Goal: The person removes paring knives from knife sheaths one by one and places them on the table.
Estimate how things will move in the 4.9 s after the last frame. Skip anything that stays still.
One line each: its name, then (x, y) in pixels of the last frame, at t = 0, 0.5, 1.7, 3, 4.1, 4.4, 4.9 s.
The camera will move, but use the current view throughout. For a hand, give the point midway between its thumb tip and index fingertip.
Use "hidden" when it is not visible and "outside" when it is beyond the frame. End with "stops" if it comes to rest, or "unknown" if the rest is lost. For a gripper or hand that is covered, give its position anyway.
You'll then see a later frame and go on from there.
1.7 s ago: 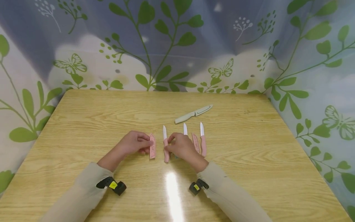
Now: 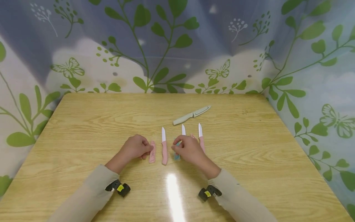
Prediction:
left hand: (152, 148) (153, 144) (165, 135) (170, 127) (177, 122) stops
right hand: (173, 144) (177, 138) (190, 124) (194, 121) (194, 114) stops

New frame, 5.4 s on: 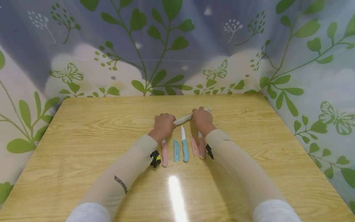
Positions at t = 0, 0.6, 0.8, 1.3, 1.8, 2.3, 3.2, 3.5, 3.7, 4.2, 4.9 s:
large cream-handled knife: (184, 120) (180, 119) (177, 118) (171, 118) (169, 119) (166, 121) (163, 129) (162, 131) (162, 134) (164, 140) (163, 146)
cream knife sheath: (203, 112) (193, 116) (192, 117) (189, 118) (189, 119) (190, 119) (186, 126) (186, 126) (186, 127) (186, 127) (183, 129)
left hand: (176, 124) (174, 119) (171, 117) (164, 117) (159, 120) (156, 122) (151, 130) (150, 132) (151, 137) (153, 146) (162, 147)

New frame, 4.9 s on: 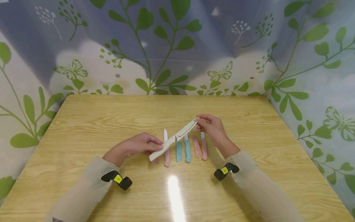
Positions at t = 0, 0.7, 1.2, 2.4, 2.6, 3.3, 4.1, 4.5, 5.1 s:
large cream-handled knife: (166, 146) (165, 153) (163, 158) (166, 169) (167, 170) (165, 160) (165, 153) (167, 152) (168, 148)
cream knife sheath: (186, 129) (183, 133) (178, 136) (172, 141) (171, 142) (163, 132) (159, 126) (159, 125) (157, 123)
left hand: (165, 146) (171, 148) (172, 147) (175, 142) (174, 140) (166, 131) (162, 125) (161, 123) (160, 121)
right hand: (196, 117) (192, 119) (185, 121) (175, 124) (173, 124) (176, 126) (170, 139) (167, 145) (167, 149)

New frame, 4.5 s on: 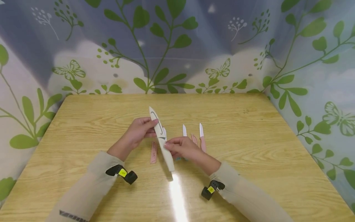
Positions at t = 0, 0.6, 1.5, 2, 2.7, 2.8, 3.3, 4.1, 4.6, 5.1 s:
large cream-handled knife: (166, 150) (167, 147) (174, 140) (175, 136) (179, 133) stops
cream knife sheath: (157, 123) (155, 121) (151, 123) (151, 127) (155, 130) (155, 130) (156, 130) (157, 131) (157, 133) (154, 134)
left hand: (160, 122) (158, 120) (153, 121) (153, 125) (153, 128) (153, 129) (153, 129) (153, 130) stops
right hand: (165, 143) (165, 148) (175, 142) (180, 136) (187, 131) (187, 130) (190, 127) (189, 127) (189, 128) (188, 130)

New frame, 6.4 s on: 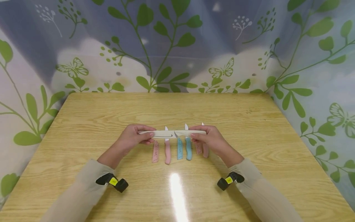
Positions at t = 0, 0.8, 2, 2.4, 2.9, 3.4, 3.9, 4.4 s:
large cream-handled knife: (184, 133) (183, 133) (183, 133) (189, 133) (189, 133) (188, 134) (189, 132) (188, 127)
cream knife sheath: (158, 134) (158, 134) (157, 134) (149, 133) (148, 134) (146, 134) (143, 133) (140, 136)
left hand: (156, 132) (155, 131) (155, 131) (148, 131) (147, 132) (145, 132) (143, 131) (140, 132)
right hand: (190, 131) (189, 131) (191, 131) (197, 131) (198, 131) (199, 132) (201, 131) (200, 129)

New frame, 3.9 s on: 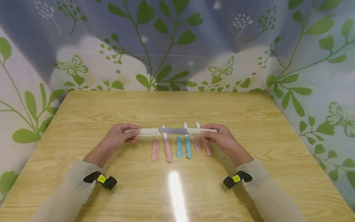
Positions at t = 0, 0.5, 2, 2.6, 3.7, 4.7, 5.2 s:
large cream-handled knife: (189, 131) (188, 126) (187, 125) (181, 128) (154, 135) (146, 143) (145, 147)
cream knife sheath: (143, 132) (140, 135) (139, 142) (135, 145) (133, 145) (132, 148) (132, 150)
left hand: (142, 130) (140, 130) (142, 134) (140, 132) (137, 133) (138, 137) (137, 140)
right hand: (200, 130) (200, 127) (181, 134) (176, 135) (154, 141) (147, 147) (147, 146)

